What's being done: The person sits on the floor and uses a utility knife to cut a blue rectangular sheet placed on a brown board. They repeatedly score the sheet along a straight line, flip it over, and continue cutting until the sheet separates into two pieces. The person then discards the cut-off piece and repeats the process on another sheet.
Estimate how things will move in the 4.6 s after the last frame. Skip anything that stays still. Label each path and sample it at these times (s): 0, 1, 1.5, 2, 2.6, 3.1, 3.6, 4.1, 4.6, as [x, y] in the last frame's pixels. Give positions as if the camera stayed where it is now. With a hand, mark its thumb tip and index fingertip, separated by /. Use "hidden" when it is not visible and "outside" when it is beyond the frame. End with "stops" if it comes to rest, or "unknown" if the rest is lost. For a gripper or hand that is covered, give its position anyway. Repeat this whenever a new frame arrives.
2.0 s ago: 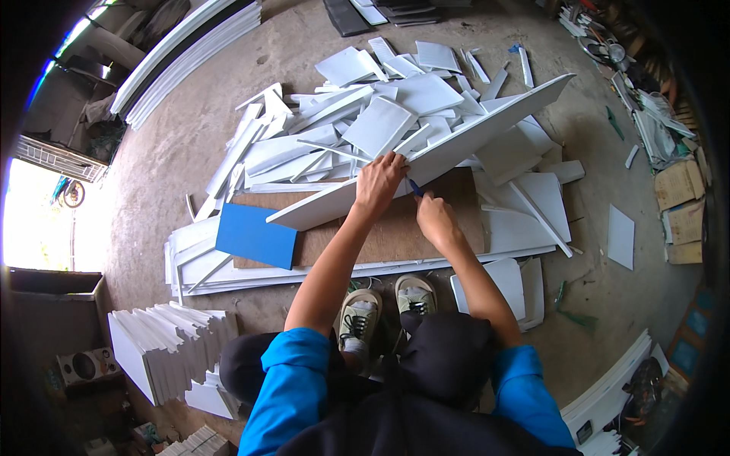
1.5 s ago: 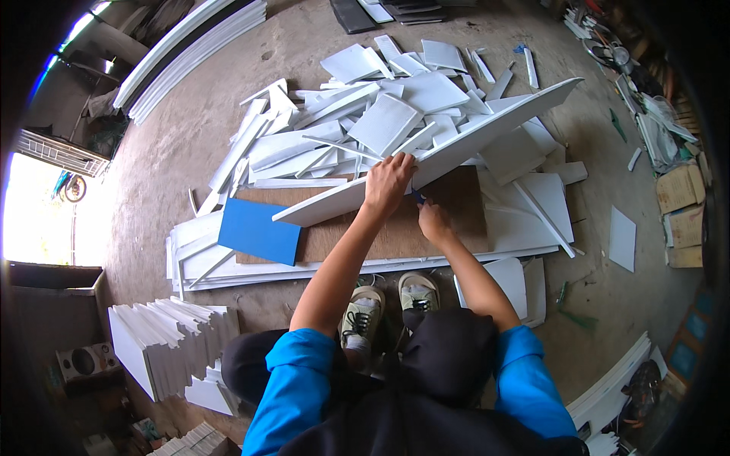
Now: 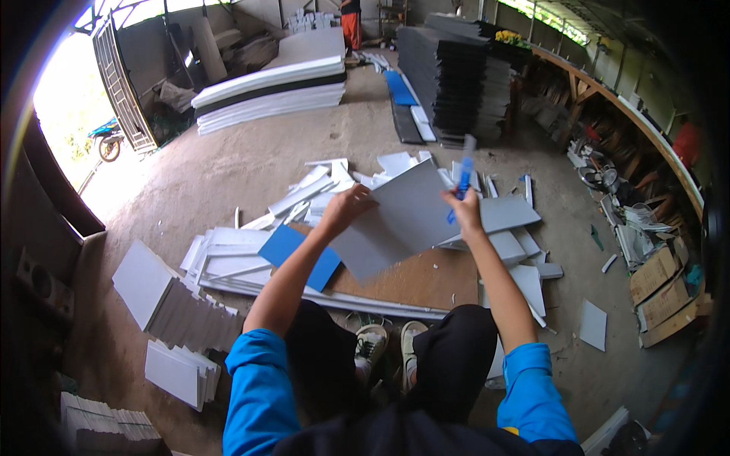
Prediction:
blue rectangular sheet: [292, 253] [292, 253] [300, 258] [314, 247] [379, 272] [378, 284] [395, 276] [401, 281] [398, 271]
blue utility knife: [463, 182] [437, 271] [436, 268] [436, 268] [436, 268] [438, 269] [464, 270] stops
white rectangular foam panel: [394, 220] [397, 256] [371, 250] [371, 250] [371, 250] [371, 250] [401, 249] [402, 255] [399, 243]
left hand: [374, 205]/[367, 194] [351, 268]/[348, 258] [305, 284]/[289, 283] [312, 264]/[318, 270] [333, 258]/[335, 262] [336, 261]/[333, 257] [357, 274]/[348, 259] [358, 273]/[352, 265] [351, 272]/[342, 258]
right hand: [441, 192]/[452, 191] [434, 272]/[441, 268] [338, 258]/[334, 245] [355, 242]/[366, 230] [420, 267]/[434, 252] [438, 276]/[445, 258] [440, 279]/[448, 268] [447, 281]/[454, 274] [446, 275]/[453, 263]

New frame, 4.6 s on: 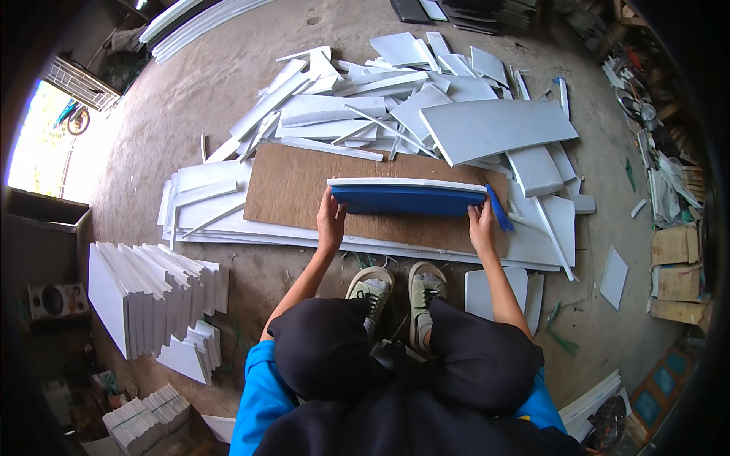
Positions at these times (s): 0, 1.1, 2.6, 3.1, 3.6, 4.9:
blue rectangular sheet: [406, 201] [407, 147] [394, 174] [403, 192] [404, 191] [393, 163]
white rectangular foam panel: [406, 185] [418, 159] [378, 170] [393, 194] [387, 185] [377, 140]
left hand: [344, 204]/[330, 186] [310, 134]/[287, 113] [371, 172]/[353, 149] [382, 189]/[358, 163] [385, 187]/[362, 166] [359, 167]/[331, 139]
right hand: [469, 206]/[480, 190] [481, 185]/[490, 168] [434, 153]/[440, 132] [432, 173]/[449, 148] [425, 176]/[439, 156] [421, 164]/[436, 141]

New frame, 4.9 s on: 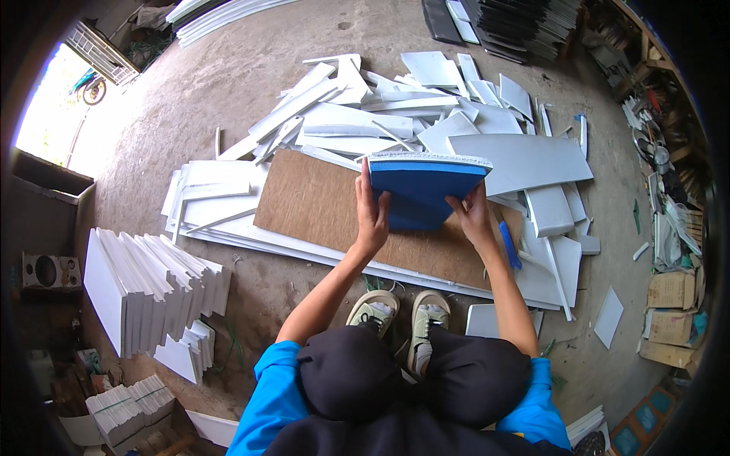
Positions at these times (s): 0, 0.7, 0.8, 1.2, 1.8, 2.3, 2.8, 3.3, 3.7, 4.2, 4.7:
blue rectangular sheet: [422, 194] [395, 175] [394, 182] [396, 208] [397, 207] [395, 208] [420, 181] [409, 198] [424, 210] [416, 230] [413, 224]
white rectangular foam panel: [425, 182] [395, 175] [394, 183] [396, 210] [396, 209] [395, 210] [421, 174] [412, 188] [424, 210] [417, 230] [416, 225]
left hand: [386, 192]/[362, 160] [383, 197]/[372, 190] [386, 210]/[371, 206] [389, 230]/[377, 231] [391, 230]/[370, 232] [390, 231]/[370, 232] [376, 195]/[371, 174] [370, 207]/[362, 187] [406, 207]/[378, 174] [397, 219]/[376, 198] [394, 215]/[391, 196]
right hand: [447, 196]/[465, 174] [459, 199]/[478, 176] [460, 207]/[477, 187] [450, 228]/[461, 209] [448, 225]/[466, 209] [445, 228]/[463, 211] [455, 190]/[467, 164] [431, 206]/[454, 175] [448, 188]/[457, 177] [433, 217]/[450, 197] [462, 221]/[475, 206]

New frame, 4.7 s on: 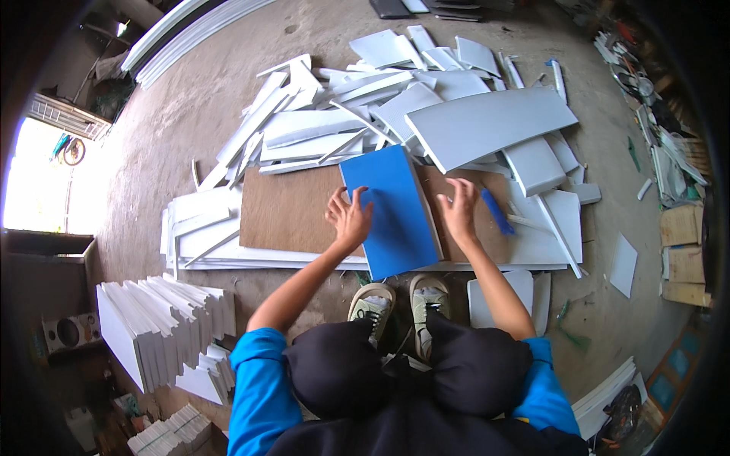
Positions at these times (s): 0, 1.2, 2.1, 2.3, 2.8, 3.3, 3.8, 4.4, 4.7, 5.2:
blue rectangular sheet: [391, 212] [390, 222] [394, 232] stops
blue utility knife: [496, 211] [442, 185] [405, 174] [398, 173] [428, 226] [413, 169] [400, 168] [429, 196] [402, 170] [411, 185]
white rectangular foam panel: [395, 212] [394, 222] [397, 232] stops
left hand: [371, 207]/[363, 189] [388, 159]/[380, 157] [385, 169]/[381, 166] stops
right hand: [441, 198]/[450, 179] [441, 190]/[443, 206] [407, 184]/[414, 182] [403, 183]/[410, 182] [430, 231]/[436, 233] [412, 181]/[420, 178] [404, 175]/[411, 175] [431, 203]/[437, 203] [402, 174]/[409, 173] [406, 178]/[409, 179]

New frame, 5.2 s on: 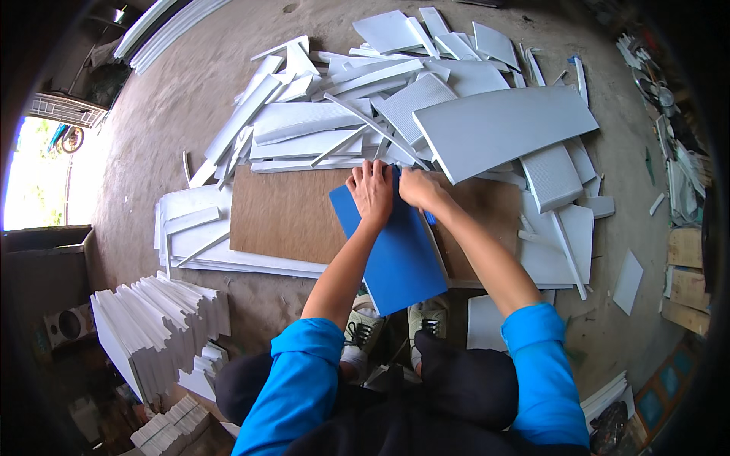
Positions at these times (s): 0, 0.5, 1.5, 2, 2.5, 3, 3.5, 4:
blue rectangular sheet: [392, 242] [384, 242] [393, 224] stops
blue utility knife: [413, 190] [434, 250] [474, 228] stops
white rectangular foam panel: [395, 242] [388, 242] [392, 225] stops
left hand: [390, 169]/[380, 166] [381, 172]/[371, 162] [370, 222]/[338, 203] [371, 222]/[340, 201] [388, 270]/[362, 251] [388, 270]/[362, 247] [397, 291]/[361, 256] [394, 287]/[361, 255]
right hand: [408, 182]/[411, 183] [436, 254]/[443, 253] [425, 226]/[431, 201] [426, 227]/[435, 204] [426, 220]/[437, 198] [421, 219]/[433, 199] stops

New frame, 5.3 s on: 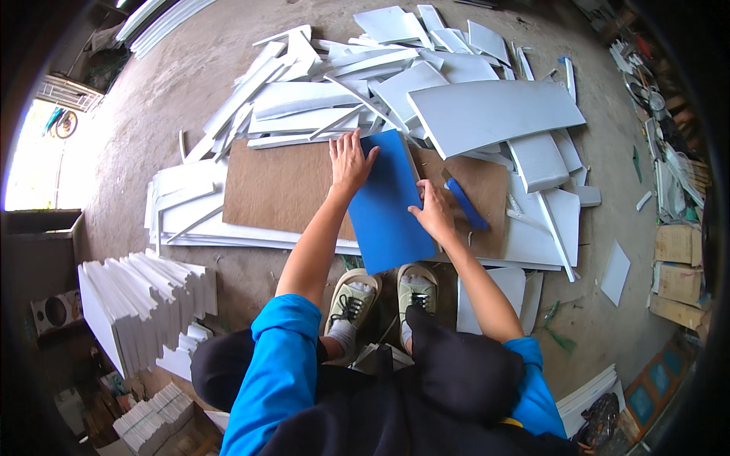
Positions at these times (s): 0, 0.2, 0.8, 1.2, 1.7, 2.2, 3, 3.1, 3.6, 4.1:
blue utility knife: [464, 202] [464, 202] [456, 187] [413, 157] [411, 155] [432, 236] [431, 220] [438, 217] [431, 190] [435, 185]
left hand: [376, 152]/[356, 132] [387, 154]/[367, 137] [386, 161]/[385, 141] [393, 152]/[383, 141] [396, 146]/[385, 143] [393, 140]/[383, 137] [369, 199]/[335, 179] [368, 199]/[333, 179] stops
right hand: [412, 209]/[421, 186] [415, 213]/[425, 190] [456, 202]/[463, 188] [413, 166]/[421, 169] [412, 169]/[420, 170] [432, 247]/[439, 244] [434, 231]/[441, 228] [442, 230]/[449, 229] [417, 207]/[431, 197] [420, 206]/[434, 196]

